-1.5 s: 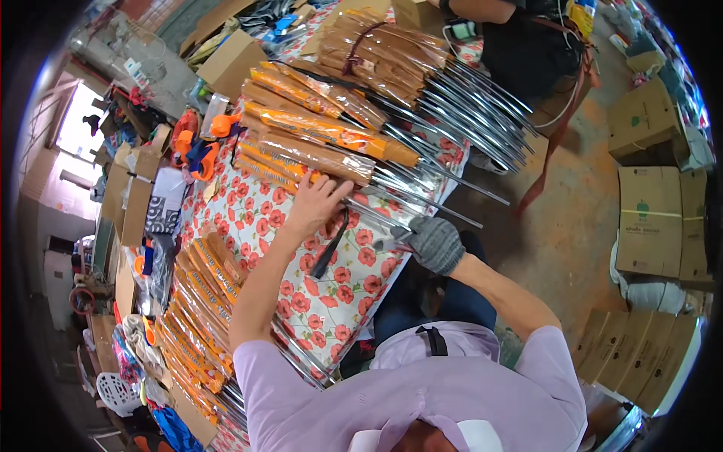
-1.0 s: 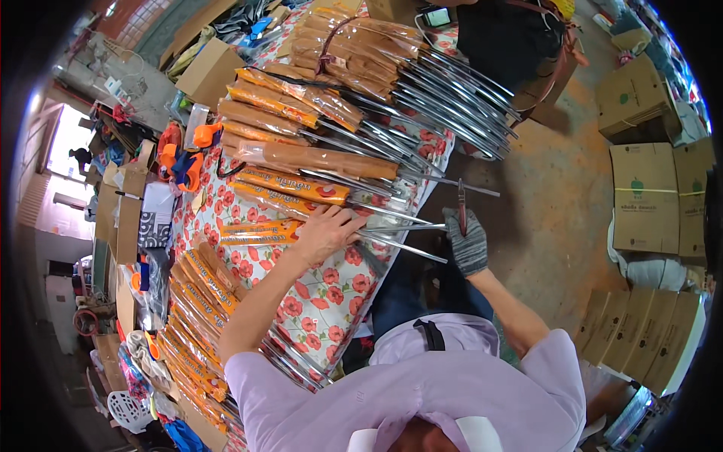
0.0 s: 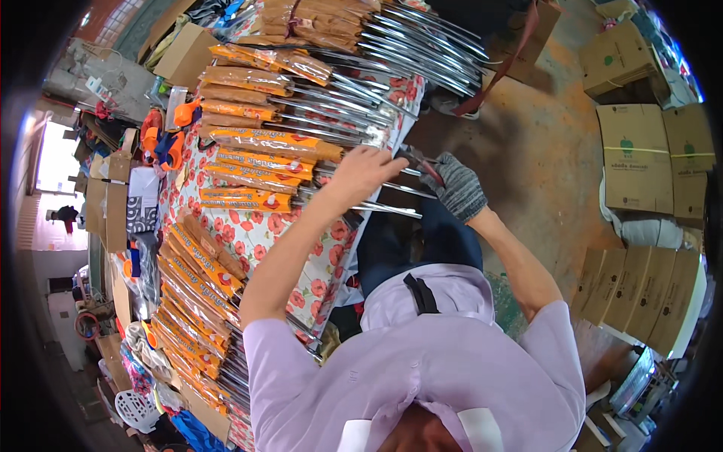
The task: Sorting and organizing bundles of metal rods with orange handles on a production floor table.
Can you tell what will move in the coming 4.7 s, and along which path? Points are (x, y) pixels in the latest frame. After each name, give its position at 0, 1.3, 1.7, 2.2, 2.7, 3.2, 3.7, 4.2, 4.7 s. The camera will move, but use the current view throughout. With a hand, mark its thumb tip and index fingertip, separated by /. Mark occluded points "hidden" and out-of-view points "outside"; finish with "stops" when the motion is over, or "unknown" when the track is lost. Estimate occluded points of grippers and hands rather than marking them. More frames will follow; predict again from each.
red-handled pliers: (424, 165) (450, 234) (453, 235) (452, 239) (457, 244) (429, 241) (432, 173) (441, 233) (436, 230)
metal rod with thick orange wrapped end: (333, 154) (385, 220) (382, 223) (382, 223) (235, 296) (257, 282) stops
metal rod with orange wrapped end: (303, 203) (303, 203) (303, 203) (303, 203) (303, 203) (303, 203) (307, 199) (328, 210) (328, 212)
left hand: (386, 171)/(400, 160) (393, 223)/(398, 210) (396, 223)/(402, 211) (395, 226)/(400, 214) (314, 310)/(316, 303) (318, 256)/(316, 239) (362, 208)/(362, 199) (387, 216)/(386, 207) (390, 217)/(389, 207)
right hand: (425, 179)/(429, 167) (433, 240)/(453, 210) (433, 240)/(451, 213) (429, 243)/(440, 223) (445, 247)/(445, 225) (416, 253)/(421, 232) (416, 194)/(418, 175) (426, 237)/(440, 213) (417, 237)/(434, 210)

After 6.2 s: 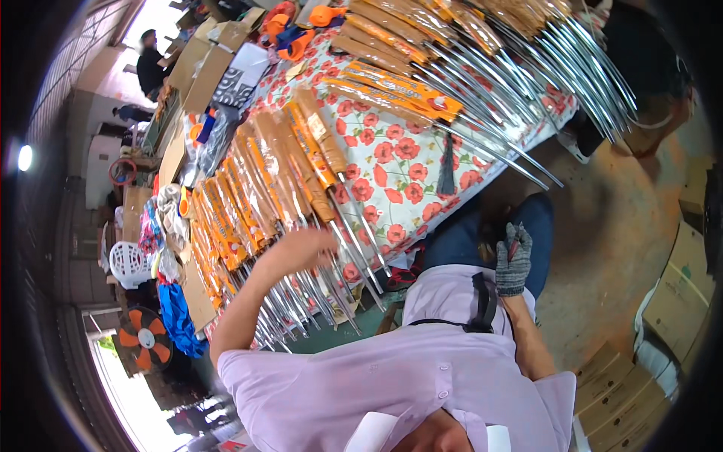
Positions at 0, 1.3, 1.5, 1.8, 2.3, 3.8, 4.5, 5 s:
red-handled pliers: (515, 243) (436, 148) (436, 150) (437, 151) (440, 152) (521, 243) (519, 243) (517, 239)
metal rod with orange wrapped end: (443, 127) (443, 127) (443, 127) (443, 127) (443, 127) (441, 130) (453, 172) (455, 174)
pile of orange wrapped metal rods: (275, 220) (235, 260) (234, 260) (233, 264) (228, 267) (250, 239) stops
left hand: (327, 251)/(328, 245) (290, 170)/(264, 161) (283, 176)/(258, 167) (273, 177)/(251, 170) (261, 187)/(241, 181) (482, 180)/(496, 168) (515, 214)/(520, 207) (517, 216)/(523, 209)
right hand: (499, 244)/(512, 225) (425, 163)/(425, 140) (426, 163)/(425, 141) (424, 163)/(424, 142) (426, 166)/(427, 144) (495, 241)/(509, 221) (503, 241)/(518, 225) (500, 235)/(525, 218)

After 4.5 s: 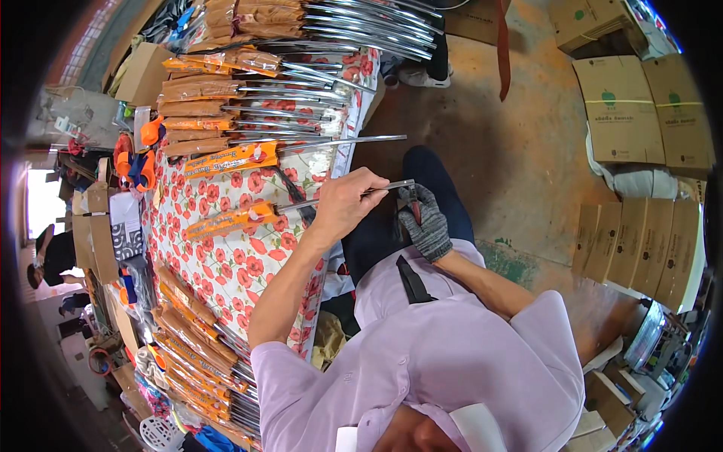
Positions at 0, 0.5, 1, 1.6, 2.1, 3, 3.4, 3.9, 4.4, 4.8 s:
red-handled pliers: (415, 207) (409, 206) (410, 209) (431, 217) (421, 194) (415, 203) (416, 204) (413, 207) (410, 232) (425, 196)
metal rod with orange wrapped end: (294, 207) (295, 209) (291, 214) (286, 228) (284, 233) (284, 233) (284, 233) (284, 233) (270, 254) (258, 280)
metal rod with orange wrapped end: (291, 148) (291, 148) (291, 148) (291, 148) (292, 163) (299, 202) (299, 203) (297, 208) (281, 238) (260, 258)
left hand: (382, 192)/(381, 184) (383, 194)/(383, 184) (382, 197)/(382, 189) (374, 221)/(374, 210) (372, 166)/(375, 155) (382, 189)/(379, 185) (384, 191)/(381, 186) (386, 197)/(382, 186) (325, 258)/(342, 230) (268, 157)/(270, 133)
right hand: (399, 216)/(403, 192) (391, 214)/(403, 183) (394, 215)/(399, 197) (413, 222)/(414, 203) (407, 206)/(411, 185) (398, 210)/(403, 189) (398, 210)/(401, 190) (398, 213)/(401, 200) (408, 232)/(403, 216) (414, 204)/(413, 184)

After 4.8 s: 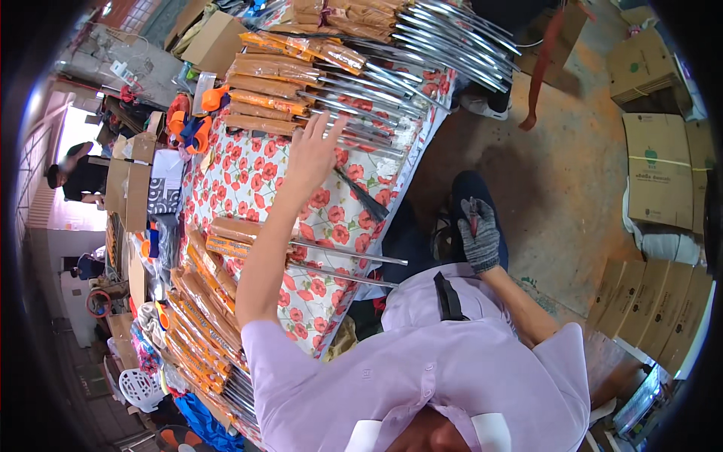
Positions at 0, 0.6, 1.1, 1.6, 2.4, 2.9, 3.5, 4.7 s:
red-handled pliers: (473, 219) (471, 218) (467, 227) (460, 224) (461, 229) (462, 231) (462, 231) (462, 245)
metal rod with orange wrapped end: (311, 133) (357, 166) (364, 189) (361, 199) (359, 211) (360, 213) (358, 212) (350, 227)
metal rod with orange wrapped end: (316, 114) (361, 145) (355, 157) stops
metal rod with thick orange wrapped end: hidden (349, 132) (374, 139) stops
left hand: (335, 151)/(343, 127) (394, 161)/(415, 141) (405, 193)/(420, 173) (410, 205)/(417, 192) (412, 213)/(412, 205) (413, 215)/(412, 208) (411, 214)/(409, 211) (400, 233)/(394, 229)
right hand: (462, 224)/(465, 205) (458, 225)/(464, 205) (452, 231)/(458, 209) (446, 230)/(453, 208) (442, 232)/(451, 212) (444, 233)/(451, 214) (444, 234)/(451, 216) (443, 249)/(448, 228)

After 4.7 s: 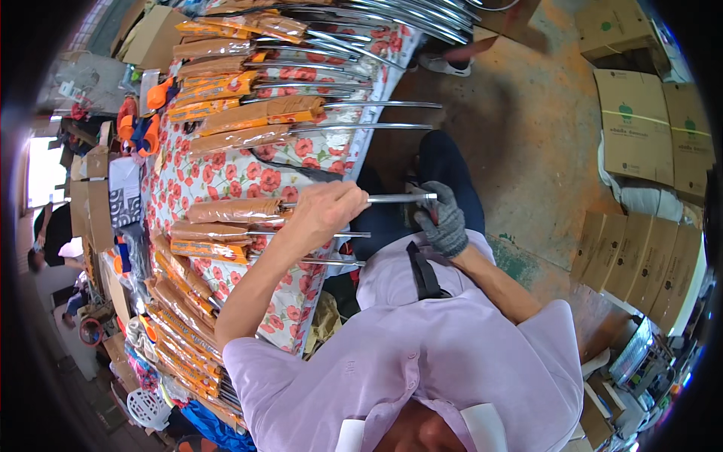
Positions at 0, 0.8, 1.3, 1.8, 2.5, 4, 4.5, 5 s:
red-handled pliers: (433, 210) (439, 185) (435, 183) (435, 185) hidden (434, 180) (434, 181) (428, 195)
metal rod with orange wrapped end: (305, 206) (287, 235) stops
metal rod with orange wrapped end: (305, 129) (314, 136) (321, 161) (322, 163) (314, 174) (276, 244) stops
metal rod with thick orange wrapped end: (320, 107) (320, 107) (320, 107) (320, 107) (320, 107) (326, 160) (324, 164) (317, 174)
left hand: (362, 205)/(354, 202) (386, 143)/(390, 129) (392, 161)/(396, 151) (393, 165)/(396, 154) (388, 191)/(393, 182) (399, 157)/(403, 146) (396, 164)/(400, 152) (392, 177)/(396, 168)
right hand: (413, 216)/(416, 193) (422, 194)/(429, 173) (417, 188)/(429, 164) (416, 188)/(426, 165) (418, 201)/(424, 191) (417, 183)/(426, 161) (417, 183)/(424, 160) (416, 194)/(416, 185)

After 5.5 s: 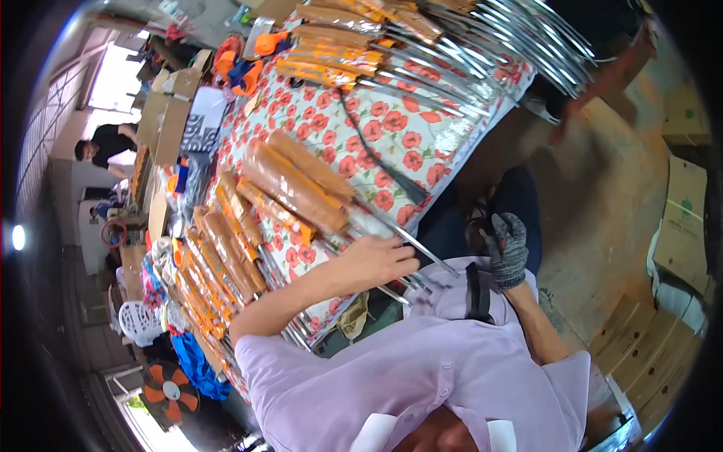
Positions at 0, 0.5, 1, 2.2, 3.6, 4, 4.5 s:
red-handled pliers: (502, 241) (504, 227) (510, 217) (511, 220) hidden (463, 253) (501, 213)
metal rod with orange wrapped end: (364, 84) (370, 88) (419, 153) (426, 155) (392, 174) (359, 202) (360, 205)
metal rod with orange wrapped end: (378, 71) (378, 71) (378, 71) (378, 71) (378, 71) (378, 71) (383, 94)
left hand: (399, 275)/(407, 266) (430, 116)/(431, 105) (491, 184)/(494, 175) (508, 198)/(518, 188) (478, 242)/(491, 232) (401, 266)/(411, 257) (448, 130)/(450, 114)
right hand: (489, 240)/(496, 219) (488, 228)/(498, 209) (494, 216)/(507, 197) (494, 215)/(514, 196) (492, 234)/(503, 216) (461, 253)/(455, 235) (485, 220)/(491, 207)

